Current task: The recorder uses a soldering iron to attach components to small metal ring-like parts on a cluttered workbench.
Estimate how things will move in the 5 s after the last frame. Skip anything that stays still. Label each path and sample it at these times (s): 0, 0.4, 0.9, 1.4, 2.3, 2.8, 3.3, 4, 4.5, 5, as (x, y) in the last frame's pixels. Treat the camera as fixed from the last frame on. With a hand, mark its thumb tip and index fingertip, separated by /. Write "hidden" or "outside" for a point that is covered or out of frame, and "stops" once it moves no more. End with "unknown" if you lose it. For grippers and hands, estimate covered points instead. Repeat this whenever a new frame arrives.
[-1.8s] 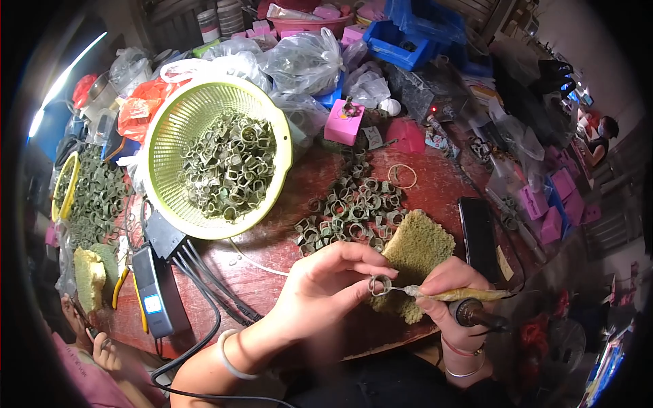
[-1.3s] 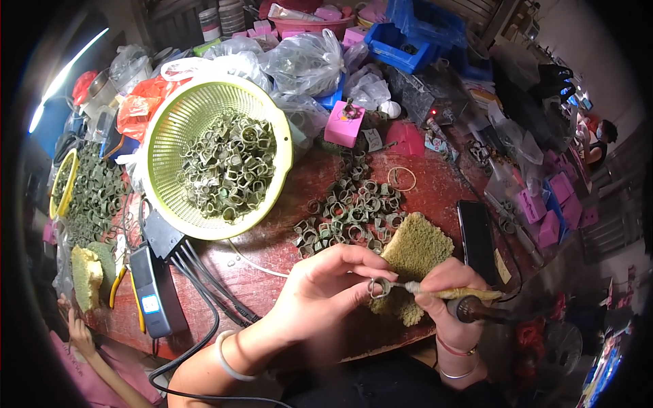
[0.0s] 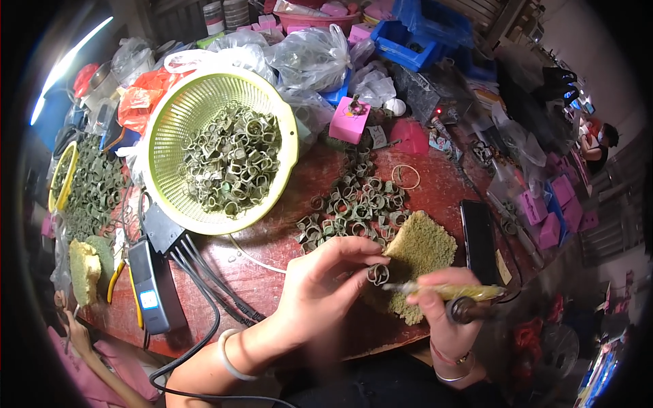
dark-handled soldering iron: (464, 310) (458, 312) (468, 307) (461, 294) (468, 291) (477, 319) (459, 320) (464, 314) (432, 332) (459, 319)
yellow-wrapped scraping tool: (451, 292) (446, 294) (454, 289) (454, 280) (470, 280) (464, 298) (450, 298) (457, 292) (447, 304) (452, 297)
left hand: (370, 274)/(375, 248) (369, 277)/(374, 248) (367, 275)/(375, 245) (377, 282)/(382, 256) (359, 274)/(375, 254) (367, 269)/(381, 256) (375, 280)/(389, 267) (380, 283)/(391, 269) (379, 280)/(387, 264) (375, 273)/(384, 257)
right hand: (408, 302)/(415, 285) (408, 299)/(415, 285) (419, 287)/(430, 273) (419, 279)/(431, 263) (430, 284)/(438, 267) (428, 299)/(435, 273) (407, 298)/(411, 277) (413, 293)/(419, 283) (400, 301)/(402, 294) (404, 296)/(413, 278)

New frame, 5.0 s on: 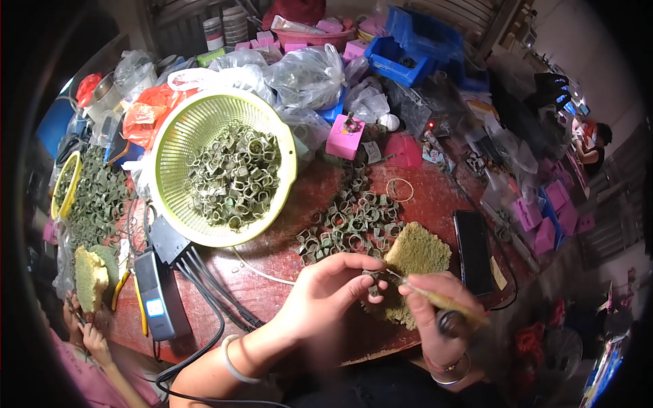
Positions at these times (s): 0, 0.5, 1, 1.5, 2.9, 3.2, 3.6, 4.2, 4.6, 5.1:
dark-handled soldering iron: (451, 323) (456, 305) (479, 296) (455, 280) (418, 283) (423, 284) (419, 284) (450, 283) (438, 290) (420, 287)
yellow-wrapped scraping tool: (444, 302) (449, 291) (457, 283) (481, 290) (449, 289) (450, 290) (449, 289) (472, 286) (466, 292) (452, 290)
small bunch of gray-green rings: (374, 279) (380, 282) (374, 277) (367, 258) stops
left hand: (370, 281)/(379, 267) (370, 294)/(381, 268) (367, 284)/(376, 263) (354, 268)/(361, 242) stops
right hand: (398, 302)/(406, 285) (411, 289)/(416, 272) (433, 284)/(433, 272) (453, 291)/(470, 279) (416, 294)/(431, 276) (418, 296)/(432, 276) (416, 295)/(431, 277) (444, 293)/(455, 279) (432, 300)/(449, 281) (417, 297)/(434, 278)

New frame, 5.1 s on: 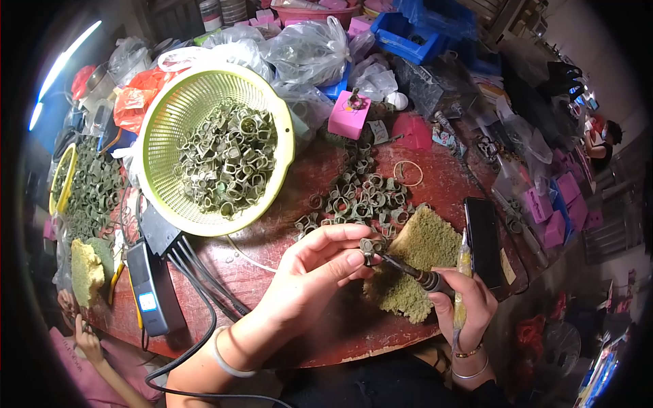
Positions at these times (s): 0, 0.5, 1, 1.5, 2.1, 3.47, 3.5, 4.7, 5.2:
dark-handled soldering iron: (428, 280) (428, 280) (464, 284) (457, 279) (432, 282) (432, 283) (432, 283) (464, 277) (435, 279)
yellow-wrapped scraping tool: (462, 286) (462, 285) (491, 291) (486, 292) (465, 287) (465, 286) (465, 286) (490, 288) (465, 287)
left hand: (358, 257)/(364, 229) (358, 258)/(365, 229) (356, 257)/(364, 230) (367, 277)/(367, 236) (373, 280)/(372, 237) (373, 280)/(373, 239) (373, 281)/(373, 239) (365, 271)/(368, 230) (364, 267)/(373, 231)
right hand: (424, 291)/(443, 271) (423, 292)/(444, 272) (459, 294)/(475, 277) (455, 290)/(474, 277) (429, 295)/(447, 274) (429, 295)/(447, 274) (429, 295)/(447, 274) (459, 289)/(474, 273) (430, 291)/(448, 271)

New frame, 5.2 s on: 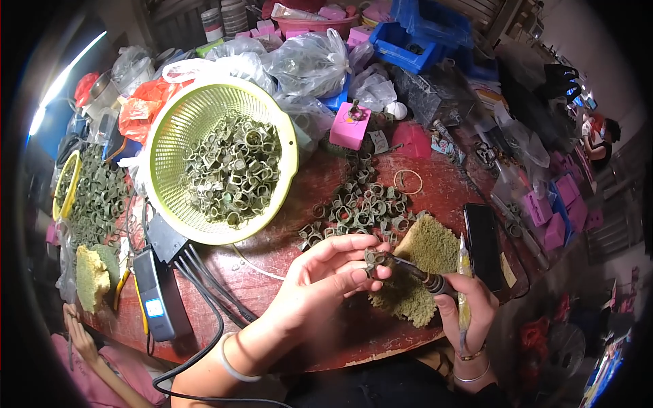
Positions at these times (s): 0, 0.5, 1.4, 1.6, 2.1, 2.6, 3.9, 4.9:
dark-handled soldering iron: (435, 284) (432, 282) (499, 292) (494, 301) (464, 317) (483, 315) (475, 287) (439, 293)
yellow-wrapped scraping tool: (464, 291) (462, 290) (486, 275) (468, 282) (457, 292) (473, 287) (451, 282) (467, 288)
small bunch of gray-green rings: (375, 260) (373, 258) (376, 269) (376, 270) (385, 282) (385, 284) (390, 297) (365, 254)
left hand: (365, 273)/(373, 238) (360, 272)/(370, 237) (372, 293)/(377, 248) (372, 291)/(377, 252) (378, 301)/(387, 271) (375, 302)/(390, 274) (381, 310)/(390, 272) (359, 265)/(366, 237)
right hand: (430, 295)/(448, 275) (429, 293)/(447, 275) (460, 299)/(469, 256) (441, 288)/(444, 267) (413, 300)/(422, 282) (426, 289)/(438, 276) (429, 288)/(435, 277) (425, 306)/(441, 281)

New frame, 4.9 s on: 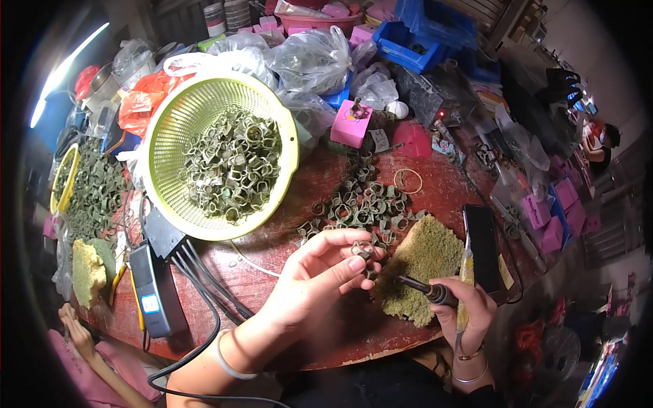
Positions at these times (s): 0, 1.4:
small bunch of gray-green rings: (364, 253) (373, 268)
left hand: (357, 264)/(365, 236) (370, 290)/(370, 254)

